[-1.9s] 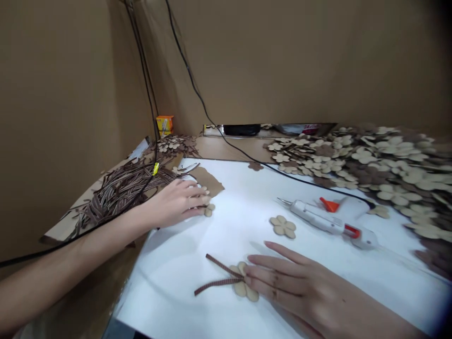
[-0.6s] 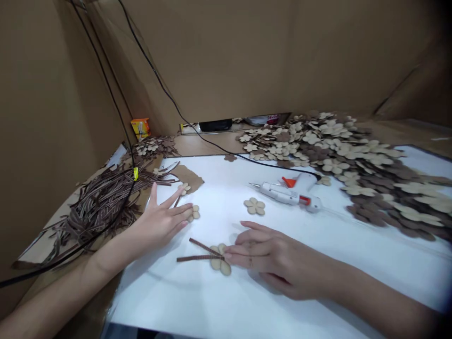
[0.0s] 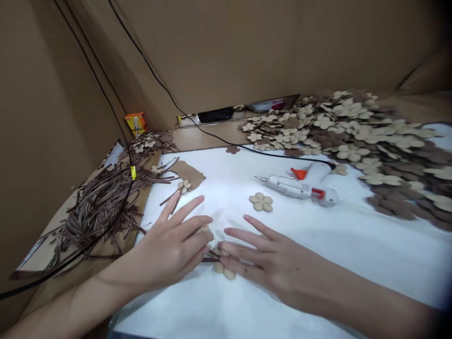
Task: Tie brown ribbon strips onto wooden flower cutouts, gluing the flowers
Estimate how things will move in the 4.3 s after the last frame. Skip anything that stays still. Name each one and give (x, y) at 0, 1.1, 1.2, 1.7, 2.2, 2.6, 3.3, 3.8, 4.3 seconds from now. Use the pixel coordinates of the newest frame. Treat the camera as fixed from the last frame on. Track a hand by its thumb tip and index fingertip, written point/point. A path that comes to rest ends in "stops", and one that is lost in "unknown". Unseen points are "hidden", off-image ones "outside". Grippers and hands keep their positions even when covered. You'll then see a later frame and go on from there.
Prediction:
large flower cutout with brown ribbon: (225, 264) (230, 256) (229, 254) (226, 249) stops
small flower cutout with brown ribbon: (205, 234) (202, 224) stops
left hand: (202, 244)/(212, 238) (219, 260)/(215, 262) (218, 256)/(214, 261) (220, 252)/(219, 261) (215, 251)/(212, 265) stops
right hand: (245, 268)/(223, 263) (236, 258)/(232, 258) (235, 256)/(229, 253) (234, 246)/(221, 224) (255, 219)/(259, 231) (261, 222)/(268, 233) (261, 220)/(267, 233) (260, 225)/(267, 243) (257, 222)/(262, 238)

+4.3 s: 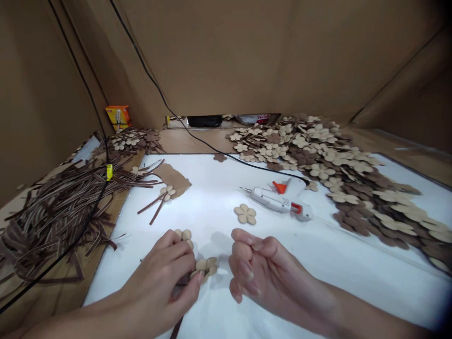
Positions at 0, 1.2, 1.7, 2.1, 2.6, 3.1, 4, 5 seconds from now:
large flower cutout with brown ribbon: (206, 268) (203, 263) (192, 238) (186, 232) (190, 238) (192, 245) (191, 262) (202, 234)
left hand: (199, 272)/(194, 288) (194, 259)/(187, 281) (183, 237)/(181, 264) (178, 230)/(177, 255) (184, 245)/(185, 251) (182, 238)/(180, 260) (195, 280)/(187, 296) (205, 274)/(207, 290)
right hand: (245, 239)/(252, 260) (277, 261)/(250, 210) unknown

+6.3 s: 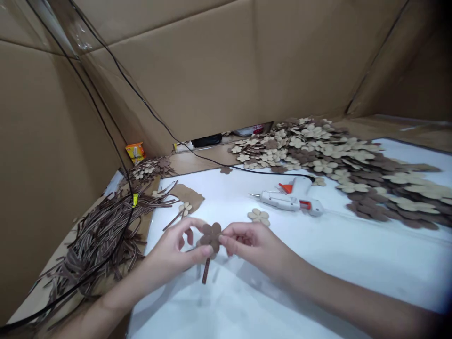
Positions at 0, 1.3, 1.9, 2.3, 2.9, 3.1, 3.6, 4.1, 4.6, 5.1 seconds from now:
small beige flower cutout: (258, 218) (258, 218) (258, 218) (259, 219) (229, 228) (225, 229) stops
large beige flower cutout: (223, 281) (223, 281) (223, 281) (274, 261) (245, 263) (229, 268) stops
white hot glue gun: (291, 202) (291, 202) (291, 202) (286, 206) (312, 191) (292, 222) (286, 241) (290, 246) (291, 246) (284, 233)
left hand: (208, 241)/(203, 233) (153, 154)/(143, 151) (193, 240)/(207, 238) (258, 270)/(277, 252) (233, 290)/(248, 255) (217, 290)/(232, 258) (210, 261)/(222, 236) (212, 254)/(225, 233) (215, 251)/(226, 233) (214, 250)/(227, 236)
right hand: (219, 236)/(225, 252) (269, 204)/(263, 224) (323, 186)/(288, 180) (302, 188)/(277, 189) (303, 194)/(294, 192) (287, 222)/(282, 220) (279, 231)/(274, 231) (279, 230)/(276, 233) (280, 232)/(276, 233) (284, 225)/(274, 229)

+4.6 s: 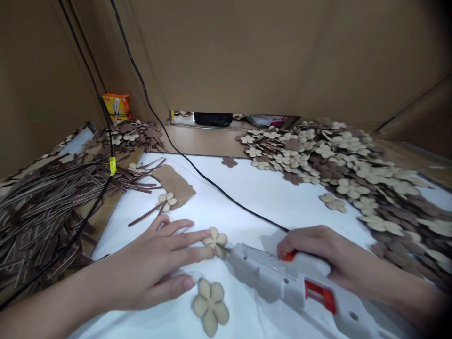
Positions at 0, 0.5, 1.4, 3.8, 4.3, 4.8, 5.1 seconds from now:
white hot glue gun: (297, 286) (296, 272) outside hidden hidden hidden hidden
brown ribbon strip: hidden hidden hidden hidden hidden (37, 177) (42, 169)
left hand: (195, 280)/(216, 253) (193, 276)/(215, 257) outside/(213, 337) (105, 259)/(113, 261) (57, 266)/(68, 262) (17, 164)/(62, 177) (14, 151)/(53, 178)
right hand: (289, 267)/(282, 265) (302, 263)/(284, 261) outside/(290, 315) unknown

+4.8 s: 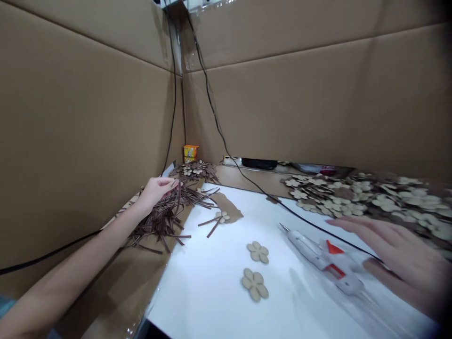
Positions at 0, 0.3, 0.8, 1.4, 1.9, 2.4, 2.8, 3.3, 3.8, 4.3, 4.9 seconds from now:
brown ribbon strip: (178, 186) (186, 183) (200, 204) (237, 217) (255, 217) (259, 227) (253, 232) (251, 233) stops
left hand: (180, 180)/(181, 188) (185, 176)/(184, 188) (202, 175)/(206, 186) (206, 193)/(205, 175) (255, 216)/(254, 223) (255, 233)/(256, 241) (259, 238)/(256, 244) (257, 242)/(256, 247) (259, 246)/(256, 244) (258, 236)/(254, 241) (256, 234)/(254, 239)
right hand: (359, 250)/(330, 226) (299, 247)/(271, 237) (207, 215)/(205, 207) (229, 215)/(226, 208) (255, 213)/(248, 218) (256, 218)/(256, 230) (251, 220)/(250, 231) (253, 229)/(251, 236) (255, 226)/(251, 234) stops

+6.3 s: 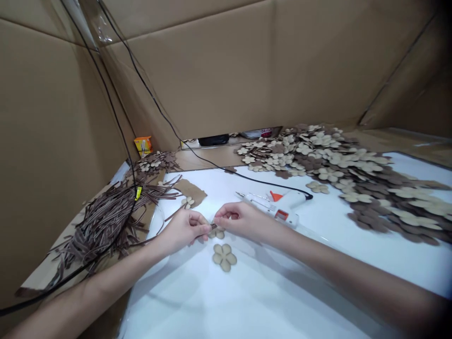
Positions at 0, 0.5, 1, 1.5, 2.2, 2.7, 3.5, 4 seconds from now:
brown ribbon strip: (210, 227) (208, 226) (208, 235) (211, 229) (212, 228) (212, 226) (204, 235) (204, 236)
right hand: (216, 218)/(216, 224) (214, 221)/(217, 230) (217, 222)/(220, 229) (218, 223)/(220, 231) (218, 223)/(223, 231) (219, 225)/(218, 223) (233, 230)/(214, 228) (241, 226)/(216, 226)

